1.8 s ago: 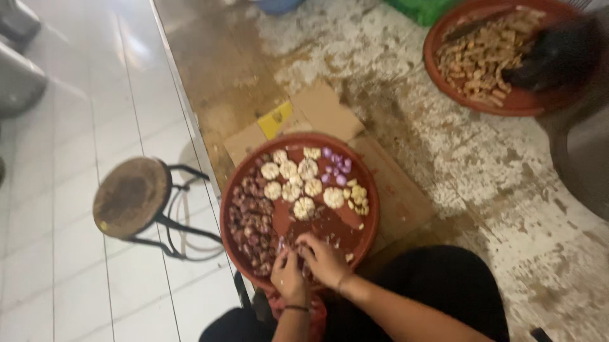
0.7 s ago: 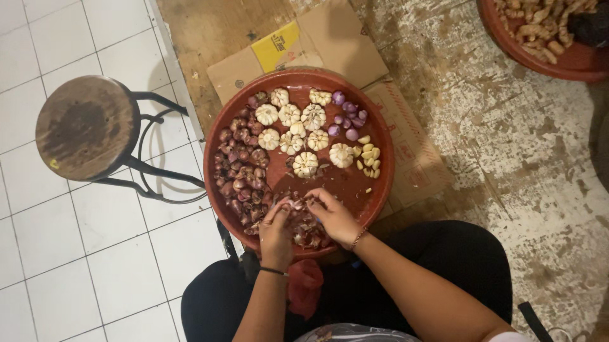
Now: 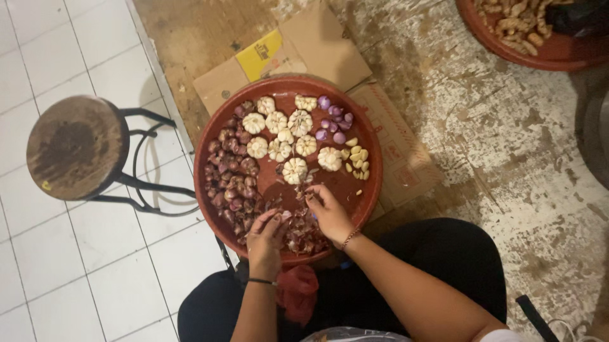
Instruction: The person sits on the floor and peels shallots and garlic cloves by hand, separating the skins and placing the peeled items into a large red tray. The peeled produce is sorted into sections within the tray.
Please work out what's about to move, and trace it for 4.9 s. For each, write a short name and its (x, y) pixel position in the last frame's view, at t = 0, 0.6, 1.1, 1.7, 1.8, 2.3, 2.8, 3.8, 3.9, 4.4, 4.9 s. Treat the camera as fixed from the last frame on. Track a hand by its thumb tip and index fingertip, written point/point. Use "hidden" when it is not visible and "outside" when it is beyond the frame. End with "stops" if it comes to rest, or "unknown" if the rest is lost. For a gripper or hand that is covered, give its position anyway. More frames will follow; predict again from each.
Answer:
small knife with black and blue handle: (313, 215) hidden hidden hidden hidden (326, 229) (316, 215) (300, 233) (301, 231) (302, 230) (317, 230)
small purple shallot: hidden hidden hidden hidden hidden (309, 184) (295, 193) (279, 213) (280, 212) (285, 211) (280, 213)
left hand: (276, 219)/(275, 210) (279, 215)/(276, 207) (277, 179)/(276, 174) (284, 174)/(286, 175) (304, 193)/(305, 187) (312, 187)/(306, 177) (297, 194)/(291, 193) (277, 218)/(274, 210) (279, 219)/(275, 211) (284, 218)/(281, 210) (276, 219)/(275, 209)
right hand: (308, 199)/(305, 196) (293, 215)/(288, 204) (296, 214)/(298, 191) (319, 191)/(313, 181) (319, 187)/(310, 182) (318, 187)/(310, 186) (309, 193)/(298, 195) (294, 231)/(287, 214) (294, 229)/(289, 212) (296, 223)/(293, 211) (304, 211)/(298, 204)

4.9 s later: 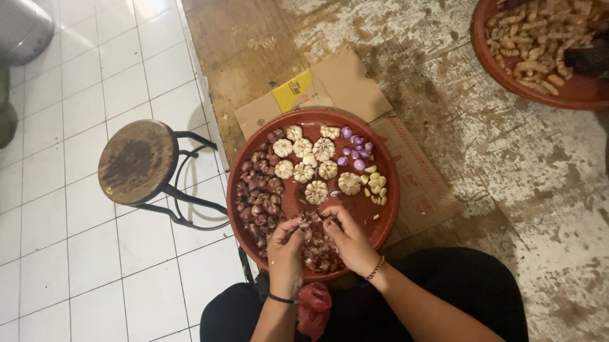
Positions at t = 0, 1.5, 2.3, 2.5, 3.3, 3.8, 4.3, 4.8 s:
small purple shallot: (304, 225) (311, 221) (306, 225) (305, 228) (309, 238) (316, 234) (316, 231) (310, 229)
left hand: (300, 230)/(300, 221) (309, 226)/(305, 224) (303, 227)/(305, 223) (300, 229)/(303, 225) (306, 232)/(309, 231) (313, 235)/(310, 223) (314, 233)/(311, 224) (304, 232)/(309, 221)
right hand: (326, 224)/(322, 218) (324, 229)/(318, 219) (323, 241)/(318, 220) (323, 240)/(317, 220) (320, 237)/(319, 231) (328, 228)/(322, 226) (326, 233)/(323, 229) (331, 221)/(328, 220)

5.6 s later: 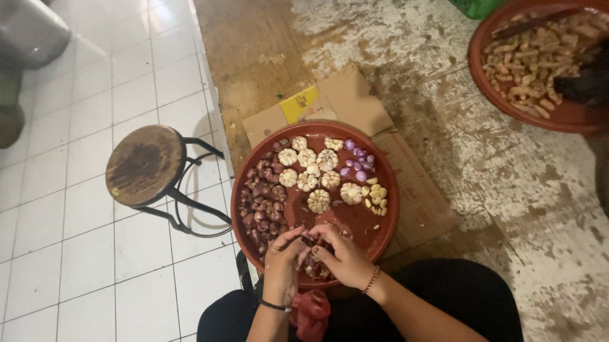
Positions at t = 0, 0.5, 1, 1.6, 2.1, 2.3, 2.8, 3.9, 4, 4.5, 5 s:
small knife with black and blue handle: (320, 251) (324, 250) (326, 251) (324, 258) (323, 263) (323, 258) (317, 253) (316, 249) (316, 248) (316, 252) (322, 255)
small purple shallot: (305, 238) (305, 238) (307, 240) (325, 208) hidden hidden hidden hidden hidden hidden hidden
small purple shallot: hidden hidden hidden hidden hidden hidden hidden (299, 238) (300, 238) (302, 244) (307, 248)
left hand: (301, 240)/(303, 230) (299, 239)/(303, 230) (303, 241)/(304, 231) (321, 208)/(324, 204) (302, 164)/(302, 156) (250, 194)/(251, 188) (275, 233)/(276, 232) (294, 241)/(296, 234) (295, 242)/(298, 234) (299, 244)/(303, 240) (305, 249)/(307, 243)
right hand: (315, 250)/(312, 234) (318, 245)/(311, 238) (322, 242)/(314, 239) (307, 273)/(311, 257) (319, 269)/(315, 254) (316, 260)/(318, 251) (306, 260)/(306, 249) (310, 252)/(307, 232) (311, 252)/(307, 234) (311, 253)/(311, 240) (316, 245)/(314, 244)

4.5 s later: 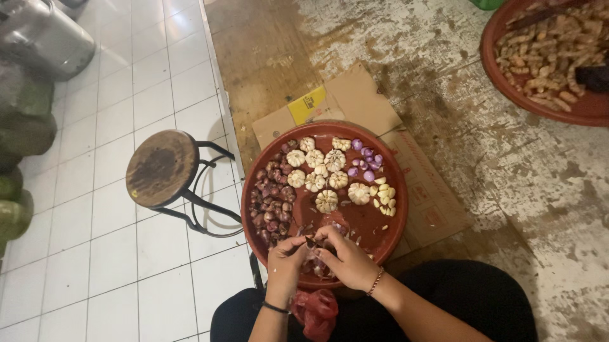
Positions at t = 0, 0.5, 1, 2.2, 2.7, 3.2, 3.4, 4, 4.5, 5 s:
small knife with black and blue handle: (324, 250) (330, 253) (339, 260) (330, 251) (330, 249) (337, 263) (336, 263) (337, 262) (333, 251) (324, 252)
left hand: (306, 243)/(310, 238) (313, 247)/(315, 241) (318, 251)/(317, 238) (304, 245)/(308, 238) (310, 249)/(315, 243) (312, 251)/(317, 243) (310, 249)/(311, 240) (312, 253)/(312, 243) (302, 247)/(306, 236) (302, 246)/(304, 240)
right hand: (319, 251)/(318, 238) (323, 243)/(321, 242) (327, 240)/(324, 245) (322, 249)/(317, 240) (321, 247)/(320, 245) (324, 244)/(320, 248) (324, 244)/(319, 248) (324, 243)/(319, 247) (325, 247)/(323, 243) (317, 254)/(314, 240)

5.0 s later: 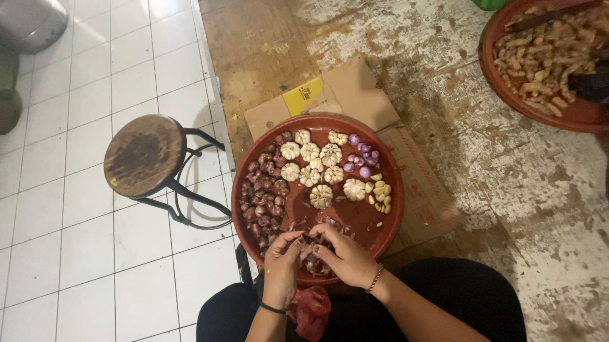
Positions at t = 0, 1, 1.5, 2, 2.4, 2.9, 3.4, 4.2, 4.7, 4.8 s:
small knife with black and blue handle: (322, 246) (330, 258) (330, 256) (322, 249) (325, 250) (330, 257) (329, 258) (335, 253) stops
left hand: (298, 240)/(301, 233) (299, 240)/(303, 230) (306, 241)/(303, 229) (304, 243)/(303, 233) (304, 243)/(304, 235) (302, 241)/(304, 232) (301, 240)/(300, 231) (289, 242)/(292, 234) (290, 240)/(287, 225) (289, 241)/(287, 224)
right hand: (315, 247)/(312, 234) (320, 242)/(311, 236) (320, 238)/(311, 233) (318, 250)/(311, 237) (318, 247)/(311, 237) (322, 240)/(312, 234) (321, 242)/(310, 237) (326, 237)/(317, 229) stops

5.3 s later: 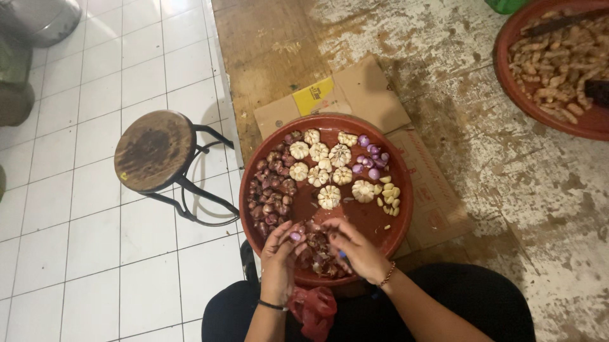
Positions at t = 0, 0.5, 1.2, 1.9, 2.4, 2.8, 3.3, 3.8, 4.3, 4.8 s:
small knife with black and blue handle: (342, 254) (334, 262) (339, 253) (344, 246) (352, 222) (362, 220) (355, 213) (346, 227) (354, 225) (350, 220)
pile of shallot skins: (323, 256) (323, 256) (323, 256) (323, 256) (327, 248) (335, 246) (351, 254) (335, 255) stops
left hand: (292, 239)/(291, 222) (301, 240)/(299, 223) (343, 184)/(346, 184) (283, 192)/(282, 186) (303, 259)/(301, 239) (300, 257)/(303, 244) (344, 259)/(349, 247) (302, 255)/(305, 240) (276, 233)/(273, 220) (333, 200)/(322, 178)
right hand: (331, 237)/(322, 227) (322, 246)/(313, 238) (319, 253)/(312, 247) (332, 250)/(331, 235) (344, 228)/(338, 216) (348, 222)/(345, 213) (344, 219)/(341, 210) (334, 234)/(338, 222) (354, 234)/(356, 204) (341, 224)/(345, 201)

